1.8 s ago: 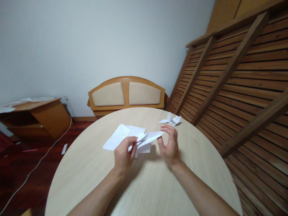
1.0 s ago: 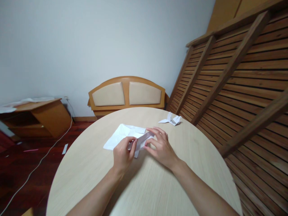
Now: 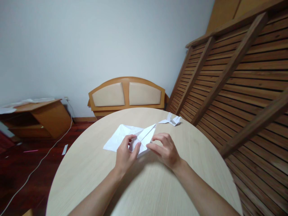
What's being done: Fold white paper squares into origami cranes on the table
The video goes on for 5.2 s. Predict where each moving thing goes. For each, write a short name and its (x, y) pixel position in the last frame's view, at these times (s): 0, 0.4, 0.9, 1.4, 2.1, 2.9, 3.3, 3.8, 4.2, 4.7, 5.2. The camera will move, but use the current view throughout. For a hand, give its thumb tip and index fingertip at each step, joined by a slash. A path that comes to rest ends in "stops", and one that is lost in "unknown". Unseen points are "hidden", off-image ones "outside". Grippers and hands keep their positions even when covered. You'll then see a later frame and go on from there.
white origami paper: (144, 139) (144, 149) (144, 142) (144, 141) (147, 135) (142, 136) (131, 141) (131, 140) (124, 136) stops
white origami paper crane: (176, 121) (176, 121) (176, 121) (176, 121) (176, 121) (176, 121) (176, 121) (177, 119) (140, 137) (149, 143) (142, 143)
left hand: (137, 142)/(136, 137) (142, 148)/(141, 137) (135, 141)/(135, 143) (135, 142)/(136, 144) (129, 136)/(129, 138) (124, 131)/(126, 131) (118, 135)/(119, 135) (117, 134)/(119, 129) (143, 146)/(138, 133) (143, 146)/(147, 144) (138, 145)/(139, 145)
right hand: (150, 145)/(147, 146) (152, 144)/(149, 146) (154, 140)/(149, 141) (144, 147)/(146, 133) (166, 129)/(162, 127) (158, 132)/(160, 124) (160, 133)/(160, 128) (174, 125)/(171, 120) (148, 130)/(146, 130) (153, 135)/(156, 134) (146, 140)/(148, 138)

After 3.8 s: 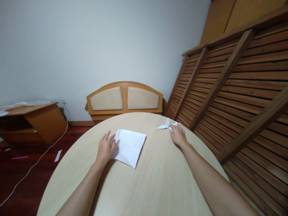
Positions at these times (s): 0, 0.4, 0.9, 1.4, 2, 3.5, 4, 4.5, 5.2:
white origami paper: (129, 147) (122, 145) stops
white origami paper crane: (175, 126) (138, 147) (148, 154) (141, 154) (141, 151) (143, 156) (141, 158) (141, 157) (143, 156)
left hand: (115, 140)/(116, 135) (142, 155)/(136, 140) (141, 155)/(145, 152) (136, 153)/(137, 154) (137, 152)/(138, 153) (143, 158)/(141, 156) (140, 152)/(140, 154) (141, 152)/(140, 149) (138, 152)/(141, 148)
right hand: (172, 131)/(169, 126) (146, 138)/(144, 137) (152, 143)/(155, 142) (144, 148)/(146, 145) (143, 150)/(144, 150) (145, 151)/(144, 152) (141, 156)/(138, 153) (143, 151)/(144, 150) (146, 150)/(146, 145)

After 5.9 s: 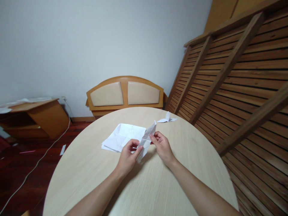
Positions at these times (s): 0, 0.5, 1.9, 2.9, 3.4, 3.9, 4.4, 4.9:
white origami paper crane: (147, 140) (149, 144) (147, 138) (135, 138) (133, 140) (138, 145) (137, 144) (144, 144)
left hand: (143, 145)/(141, 146) (137, 147)/(140, 147) (144, 146)/(142, 150) (140, 143)/(139, 143) (141, 147)/(140, 146) (144, 149)/(143, 152) (142, 149)/(142, 151) (139, 145)/(141, 144)
right hand: (149, 135)/(149, 137) (147, 145)/(144, 138) (144, 142)/(147, 138) (144, 145)/(143, 146) (144, 144)/(140, 139) (146, 146)/(142, 143) (145, 146)/(143, 141) (153, 137)/(151, 138)

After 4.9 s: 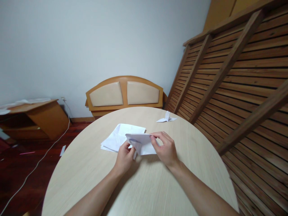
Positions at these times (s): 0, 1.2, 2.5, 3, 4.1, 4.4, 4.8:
white origami paper crane: (143, 144) (141, 134) (156, 151) (144, 136) (141, 137) (141, 135) (141, 130)
left hand: (138, 145)/(140, 144) (134, 140)/(132, 138) (144, 153)/(145, 152) (137, 148)/(142, 149) (131, 137)/(131, 137) (131, 137)/(131, 136) (134, 144)/(136, 142)
right hand: (152, 136)/(150, 137) (147, 141)/(147, 142) (155, 135)/(152, 135) (151, 134)/(153, 132) (151, 141)/(144, 135) (145, 143)/(144, 139) (153, 137)/(154, 139)

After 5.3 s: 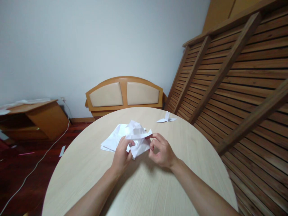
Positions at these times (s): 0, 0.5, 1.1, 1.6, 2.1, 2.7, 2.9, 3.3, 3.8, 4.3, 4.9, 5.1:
white origami paper crane: (138, 137) (139, 135) (139, 133) (140, 133) (137, 129) (139, 139) (129, 132) (128, 138) (119, 136) stops
white origami paper crane: (166, 118) (166, 118) (166, 118) (166, 118) (166, 118) (166, 118) (166, 118) (167, 117) (148, 127) (141, 142) (146, 143) (147, 144)
left hand: (131, 149)/(134, 146) (130, 149)/(134, 146) (129, 141)/(131, 139) (129, 143)/(131, 144) (119, 135)/(119, 134) (121, 128)/(120, 129) (117, 125)/(116, 126) (117, 129)/(115, 129) (143, 135)/(139, 131) (146, 148)/(142, 143) (143, 146)/(144, 147) (145, 147)/(146, 149)
right hand: (151, 149)/(152, 151) (147, 145)/(144, 142) (151, 141)/(149, 141) (151, 138)/(149, 129) (155, 135)/(155, 135) (152, 129)/(151, 130) (157, 124)/(156, 124) (167, 123)/(166, 118) (152, 123)/(149, 122) (142, 139)/(142, 129) (153, 132)/(149, 134) (153, 132)/(152, 135)

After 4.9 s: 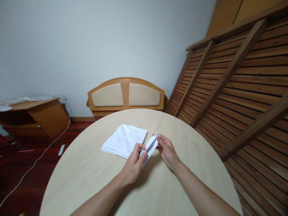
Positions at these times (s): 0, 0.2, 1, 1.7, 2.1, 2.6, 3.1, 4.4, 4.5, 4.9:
white origami paper crane: (150, 148) (151, 149) (144, 149) (140, 144) (140, 139) (143, 136) (139, 141) (143, 148) (144, 149) (145, 146)
left hand: (146, 151)/(146, 151) (148, 151)/(148, 153) (144, 147)/(142, 150) (138, 144)/(138, 149) (146, 150)/(142, 154) (138, 147)/(139, 148) (142, 148)/(138, 138) (143, 147)/(144, 147) (144, 147)/(145, 148) (145, 150)/(146, 150)
right hand: (157, 136)/(152, 137) (156, 136)/(155, 139) (144, 151)/(146, 138) (140, 153)/(141, 151) (145, 146)/(147, 145) (141, 152)/(143, 147) (144, 149)/(143, 145) (148, 146)/(147, 143) (148, 146)/(148, 143) (147, 144)/(146, 145)

